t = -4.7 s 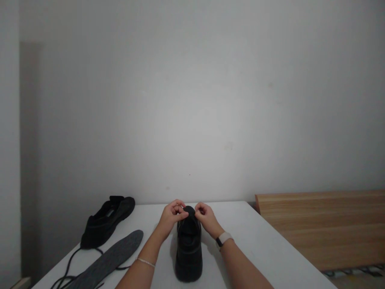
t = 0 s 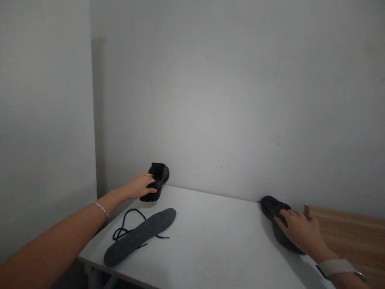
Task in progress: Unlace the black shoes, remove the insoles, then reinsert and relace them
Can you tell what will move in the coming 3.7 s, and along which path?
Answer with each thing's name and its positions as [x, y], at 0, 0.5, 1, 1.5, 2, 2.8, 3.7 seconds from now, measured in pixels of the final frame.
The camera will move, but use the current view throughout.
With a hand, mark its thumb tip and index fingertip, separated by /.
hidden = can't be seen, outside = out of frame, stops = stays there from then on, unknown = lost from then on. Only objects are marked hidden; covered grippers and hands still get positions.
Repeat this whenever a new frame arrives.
black leather shoe: [155, 181] [204, 219] [215, 234] [215, 235] [223, 240] [241, 257] [235, 250]
gray insole: [141, 236] [141, 236] [141, 236] [144, 234] [146, 232] [245, 216] [245, 237]
left hand: [156, 191]/[153, 190] [209, 235]/[201, 231] [227, 249]/[221, 231] [167, 220]/[166, 206] [175, 207]/[173, 207] [223, 194]/[220, 191] [220, 227]/[224, 206]
right hand: [278, 218]/[282, 218] [250, 216]/[250, 211] [236, 225]/[233, 224] [219, 249]/[215, 230] [228, 252]/[235, 256] [245, 236]/[240, 218] [266, 239]/[269, 249]

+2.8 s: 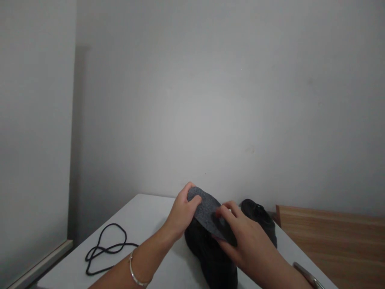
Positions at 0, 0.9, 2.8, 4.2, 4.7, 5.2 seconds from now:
gray insole: [211, 215] [214, 234] hidden hidden hidden hidden
left hand: [201, 199]/[198, 197] [201, 232]/[205, 211] [199, 231]/[202, 208] stops
right hand: [218, 236]/[215, 220] [236, 237]/[239, 246] [211, 239]/[209, 238] unknown

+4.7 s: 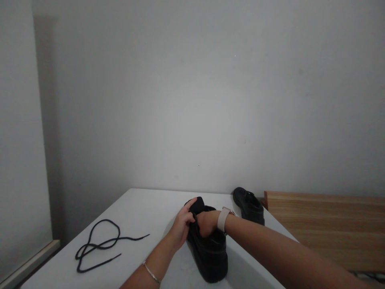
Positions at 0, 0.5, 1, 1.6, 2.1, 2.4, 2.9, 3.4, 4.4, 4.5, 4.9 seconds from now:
black leather shoe: [208, 242] [208, 243] [207, 242] [195, 235] [192, 237] [189, 235] [189, 229] stops
black shoelace: [100, 245] [100, 245] [100, 245] [100, 245] [100, 245] [100, 245] [105, 240] [108, 238] [180, 207] [179, 208] [182, 198]
left hand: [193, 221]/[198, 199] [193, 221]/[197, 199] [195, 218]/[198, 198] [187, 210]/[190, 192] [194, 205]/[195, 212] [191, 202]/[194, 205] [94, 268]/[101, 257] [104, 223]/[107, 222] [121, 181]/[120, 181] [132, 180]/[131, 181] [182, 198]/[180, 204]
right hand: [202, 234]/[201, 236] [202, 231]/[199, 234] [207, 238]/[206, 239] [204, 218]/[199, 199] [200, 207]/[195, 207] [196, 210]/[193, 199] [166, 213]/[158, 212] [141, 232]/[137, 227] [249, 172]/[248, 172] [242, 173]/[241, 174] [203, 198]/[205, 204]

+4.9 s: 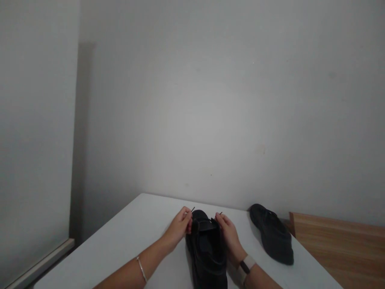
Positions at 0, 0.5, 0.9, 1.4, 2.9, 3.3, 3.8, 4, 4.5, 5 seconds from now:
black leather shoe: [207, 250] [207, 250] [207, 250] [207, 250] [207, 250] [198, 255] [197, 250] [197, 248] [197, 246] [198, 244]
black shoelace: [192, 210] [211, 223] [212, 225] [211, 224] [217, 241] [218, 242] [219, 239] [217, 236] [190, 219] [205, 202]
left hand: [193, 211]/[190, 217] [186, 215]/[186, 218] [189, 223]/[189, 224] [190, 223]/[190, 223] [191, 224]/[193, 221] [191, 224]/[191, 220] [191, 224]/[191, 220] [191, 224]/[191, 220] [190, 228]/[188, 222] [180, 226]/[184, 224]
right hand: [216, 213]/[218, 221] [217, 220]/[218, 223] [214, 224]/[212, 225] [211, 224]/[210, 226] [212, 223]/[208, 220] [209, 221]/[205, 226] [204, 221]/[201, 220] [198, 221]/[193, 222] [197, 216]/[193, 219] [218, 176]/[216, 180]

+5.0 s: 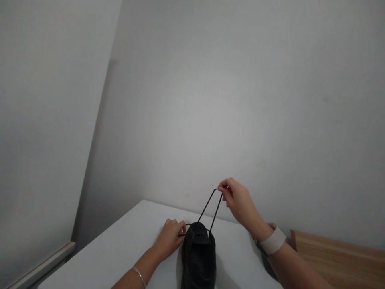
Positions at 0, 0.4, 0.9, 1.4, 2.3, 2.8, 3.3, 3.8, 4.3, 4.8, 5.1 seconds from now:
black shoelace: [208, 213] [211, 212] [219, 203] [213, 201] [215, 203] [207, 231] stops
left hand: [181, 236]/[185, 234] [184, 218]/[186, 218] [197, 229]/[201, 223] [204, 239]/[204, 231] [218, 179]/[219, 187] [187, 210]/[183, 215] [196, 237]/[192, 235] [197, 232]/[193, 231] [193, 229]/[192, 232] [194, 224]/[188, 229] [188, 221]/[182, 227]
right hand: [222, 188]/[220, 191] [229, 183]/[226, 188] [240, 169]/[237, 172] [234, 171]/[226, 174] [242, 167]/[241, 169] unknown

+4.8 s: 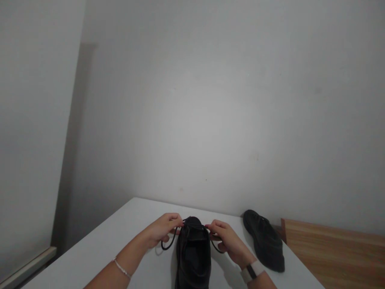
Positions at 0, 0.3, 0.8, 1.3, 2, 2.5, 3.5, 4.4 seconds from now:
left hand: [185, 220]/[180, 226] [179, 217]/[174, 223] [177, 215]/[175, 222] [175, 215]/[176, 224] [179, 232]/[183, 232] [177, 234]/[179, 237] [182, 231]/[185, 233] [179, 234]/[183, 233]
right hand: [207, 226]/[215, 233] [212, 227]/[217, 234] [214, 224]/[218, 233] [217, 224]/[214, 220] [205, 232]/[205, 231] [205, 231]/[206, 230] [205, 231]/[206, 235] [203, 231]/[205, 236]

